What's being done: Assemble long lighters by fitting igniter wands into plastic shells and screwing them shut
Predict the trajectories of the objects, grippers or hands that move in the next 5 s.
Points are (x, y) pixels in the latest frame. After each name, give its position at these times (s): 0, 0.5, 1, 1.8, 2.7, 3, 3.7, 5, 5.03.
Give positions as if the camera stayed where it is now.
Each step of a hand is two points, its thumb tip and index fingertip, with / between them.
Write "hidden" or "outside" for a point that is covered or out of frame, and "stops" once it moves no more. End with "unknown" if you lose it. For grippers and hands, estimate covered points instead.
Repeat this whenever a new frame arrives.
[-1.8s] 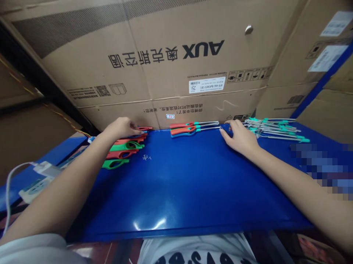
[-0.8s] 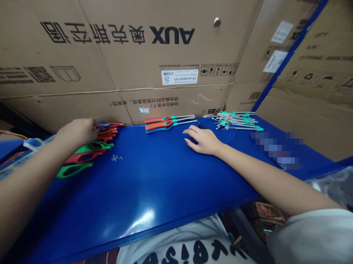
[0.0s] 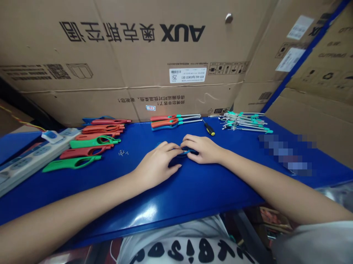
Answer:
blue plastic shell cover half: (180, 150) (175, 145) (175, 152) (165, 150) stops
blue plastic shell base half: (182, 154) (181, 153) (182, 171) (181, 166) (175, 162) (175, 162) (172, 162) stops
metal igniter wand with green tip and wires: hidden hidden hidden hidden (224, 115) (228, 114) (218, 115) (190, 147) (189, 147)
left hand: (180, 165)/(185, 155) (165, 154)/(165, 142) (170, 160)/(170, 150) (169, 174)/(169, 168) (164, 168)/(166, 164) (164, 168)/(166, 163) (159, 167)/(161, 163) (164, 156)/(168, 147) (165, 157)/(168, 147)
right hand: (189, 153)/(181, 150) (188, 137)/(188, 139) (190, 163)/(205, 162) (244, 127)/(240, 124) (213, 116)/(211, 114) (225, 113)/(224, 113) (211, 118)/(210, 115) (187, 149)/(184, 149) (186, 149)/(184, 149)

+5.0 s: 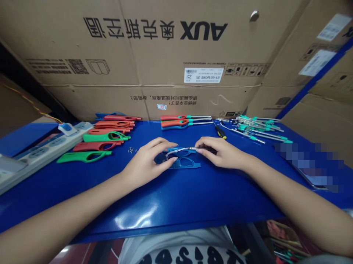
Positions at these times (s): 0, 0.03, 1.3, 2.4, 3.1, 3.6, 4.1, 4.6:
metal igniter wand with green tip and wires: (202, 150) (202, 150) (202, 150) (205, 159) (206, 163) (206, 163) (205, 164) (204, 166)
left hand: (175, 158)/(179, 148) (176, 158)/(180, 148) (173, 159)/(178, 146) (175, 158)/(176, 158) (174, 161)/(179, 161) stops
right hand: (198, 151)/(196, 151) (198, 152)/(195, 152) (197, 153)/(196, 149) (202, 163)/(202, 162) (202, 168)/(205, 168) (207, 163)/(212, 169) (205, 166)/(209, 172) (197, 166)/(206, 168)

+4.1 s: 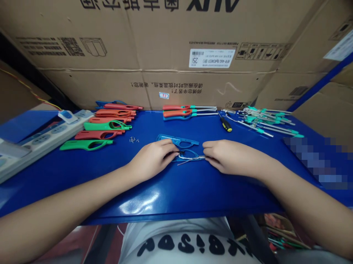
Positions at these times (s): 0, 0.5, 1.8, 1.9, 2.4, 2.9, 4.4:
left hand: (177, 154)/(181, 154) (176, 155)/(181, 154) (176, 154)/(180, 154) (176, 155)/(180, 154) (175, 159)/(177, 155) (172, 160)/(187, 157) (173, 163)/(181, 162)
right hand: (208, 158)/(212, 164) (200, 158)/(209, 160) (195, 158)/(196, 157) (194, 157)/(196, 157) (196, 157)/(196, 158) (198, 158)/(196, 158) (194, 160)/(187, 160)

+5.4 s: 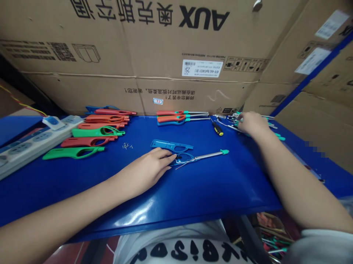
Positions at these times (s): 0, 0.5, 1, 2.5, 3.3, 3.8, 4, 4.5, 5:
small green plastic trigger: hidden hidden hidden (200, 146) (200, 146) (200, 146) (199, 146) (183, 160) (180, 163)

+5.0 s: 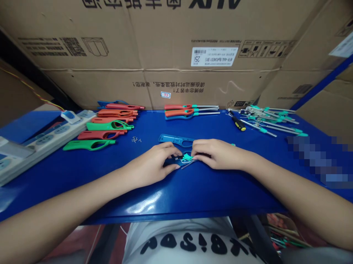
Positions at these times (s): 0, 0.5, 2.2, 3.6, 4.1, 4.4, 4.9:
clear gas tank with white valve: hidden hidden hidden (251, 106) (181, 158) (180, 152) (177, 149)
left hand: (177, 164)/(184, 157) (177, 165)/(183, 158) (177, 161)/(182, 155) (176, 161)/(184, 155) (184, 164)/(196, 152) (182, 154)/(190, 155) (179, 148)/(180, 157)
right hand: (194, 158)/(194, 162) (195, 158)/(196, 164) (259, 119)/(255, 114) (252, 107)/(251, 108) (181, 165)/(181, 162) (185, 156)/(183, 152) (185, 151)/(184, 147)

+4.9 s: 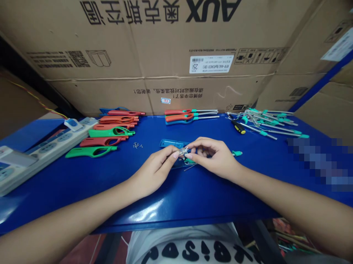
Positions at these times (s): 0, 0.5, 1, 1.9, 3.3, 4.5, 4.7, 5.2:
left hand: (180, 153)/(181, 162) (179, 151)/(179, 162) (181, 149)/(176, 156) (184, 155)/(180, 163) (186, 156)/(182, 168) (187, 160)/(187, 163) (186, 160)/(187, 163) (186, 159)/(188, 157)
right hand: (186, 156)/(185, 151) (192, 149)/(189, 153) (192, 162)/(191, 164) (190, 157)/(190, 159) (187, 157)/(189, 159) (187, 153)/(192, 155) (186, 155)/(192, 156) (188, 149)/(194, 153)

